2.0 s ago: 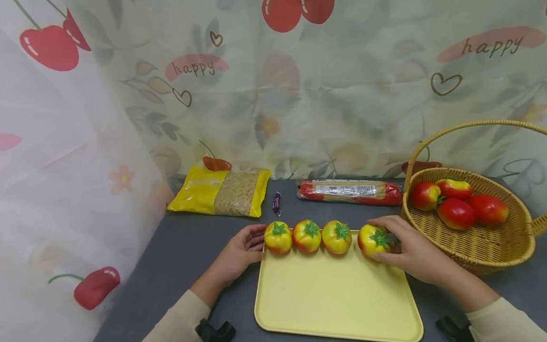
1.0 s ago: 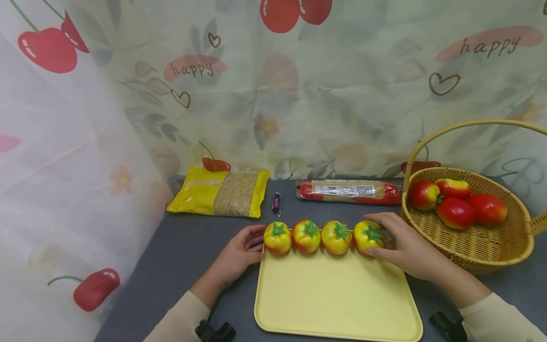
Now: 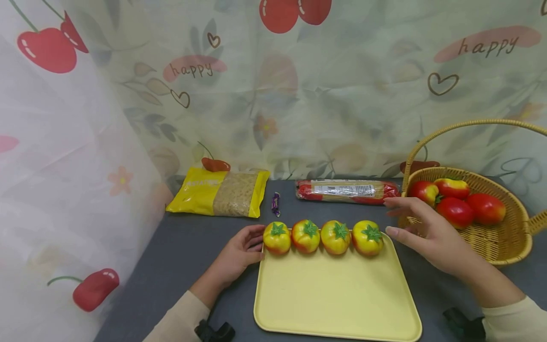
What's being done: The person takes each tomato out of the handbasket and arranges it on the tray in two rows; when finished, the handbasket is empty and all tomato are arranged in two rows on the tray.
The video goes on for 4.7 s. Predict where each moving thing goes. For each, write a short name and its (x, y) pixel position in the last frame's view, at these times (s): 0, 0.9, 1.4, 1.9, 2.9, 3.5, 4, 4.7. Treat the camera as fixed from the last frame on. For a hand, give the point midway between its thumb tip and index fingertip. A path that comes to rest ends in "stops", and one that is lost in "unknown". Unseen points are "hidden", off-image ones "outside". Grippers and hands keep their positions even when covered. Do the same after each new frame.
yellow-red tomato: (456, 212) (456, 212) (456, 212) (456, 212) (451, 207) (451, 197) (452, 195) (419, 198)
right hand: (382, 214) (440, 182) (459, 175) (448, 183) (439, 191) (442, 189) (442, 186) (414, 194)

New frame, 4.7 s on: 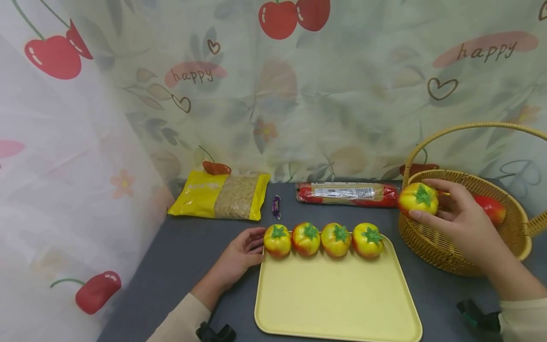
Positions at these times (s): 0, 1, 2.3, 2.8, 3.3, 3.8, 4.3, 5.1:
yellow-red tomato: (418, 201) (342, 247) (283, 274) stops
right hand: (413, 197) (335, 241) (278, 268) (275, 272) (274, 269) (275, 269) (280, 262) (305, 243)

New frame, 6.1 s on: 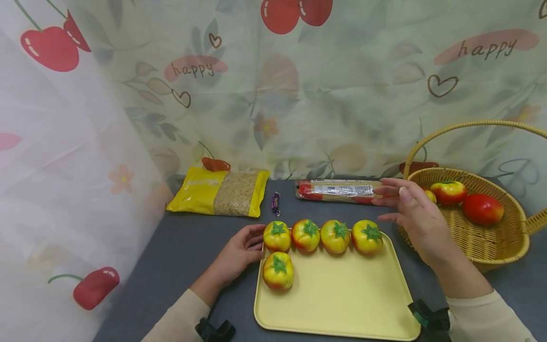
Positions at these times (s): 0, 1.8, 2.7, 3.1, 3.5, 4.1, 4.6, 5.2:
yellow-red tomato: (428, 198) (419, 202) (419, 207) (420, 207) (421, 206) (421, 198) (410, 200) (378, 216)
right hand: (384, 187) (419, 186) (412, 199) (410, 199) (409, 196) (414, 187) (402, 193) (369, 210)

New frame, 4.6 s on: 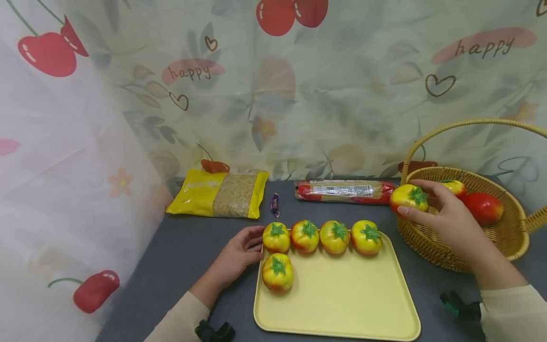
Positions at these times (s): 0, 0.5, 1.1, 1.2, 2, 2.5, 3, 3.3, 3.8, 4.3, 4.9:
yellow-red tomato: (409, 200) (376, 217) (349, 239) (343, 246) (313, 273) (311, 271) stops
right hand: (400, 193) (367, 210) (340, 234) (334, 239) (307, 267) (306, 266) (305, 264) (306, 262) (312, 254) (330, 229) (372, 200)

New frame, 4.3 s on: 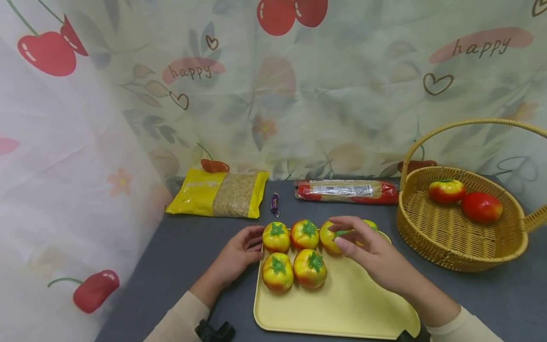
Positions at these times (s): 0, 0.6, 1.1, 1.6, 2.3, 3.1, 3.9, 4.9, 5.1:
yellow-red tomato: (482, 208) (482, 208) (482, 208) (482, 208) (482, 208) (482, 204) (476, 203) (450, 210) (449, 210)
right hand: (330, 228) (372, 199) (409, 187) (440, 179) (479, 178) (465, 184) (459, 190) (438, 206) (436, 206)

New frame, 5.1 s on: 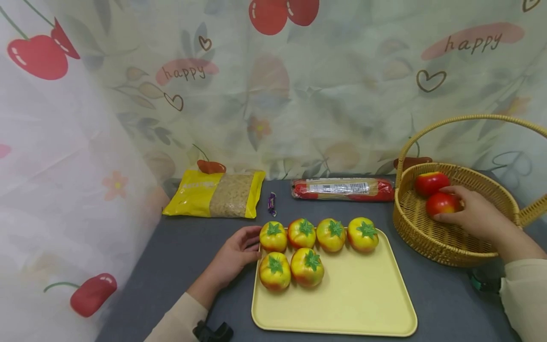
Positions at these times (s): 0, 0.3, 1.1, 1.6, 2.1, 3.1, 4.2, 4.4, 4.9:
yellow-red tomato: (443, 206) (437, 209) (446, 200) (430, 203) (402, 218) (354, 257) (342, 270) stops
right hand: (432, 203) (425, 204) (434, 192) (416, 199) (391, 213) (347, 253) (333, 264) stops

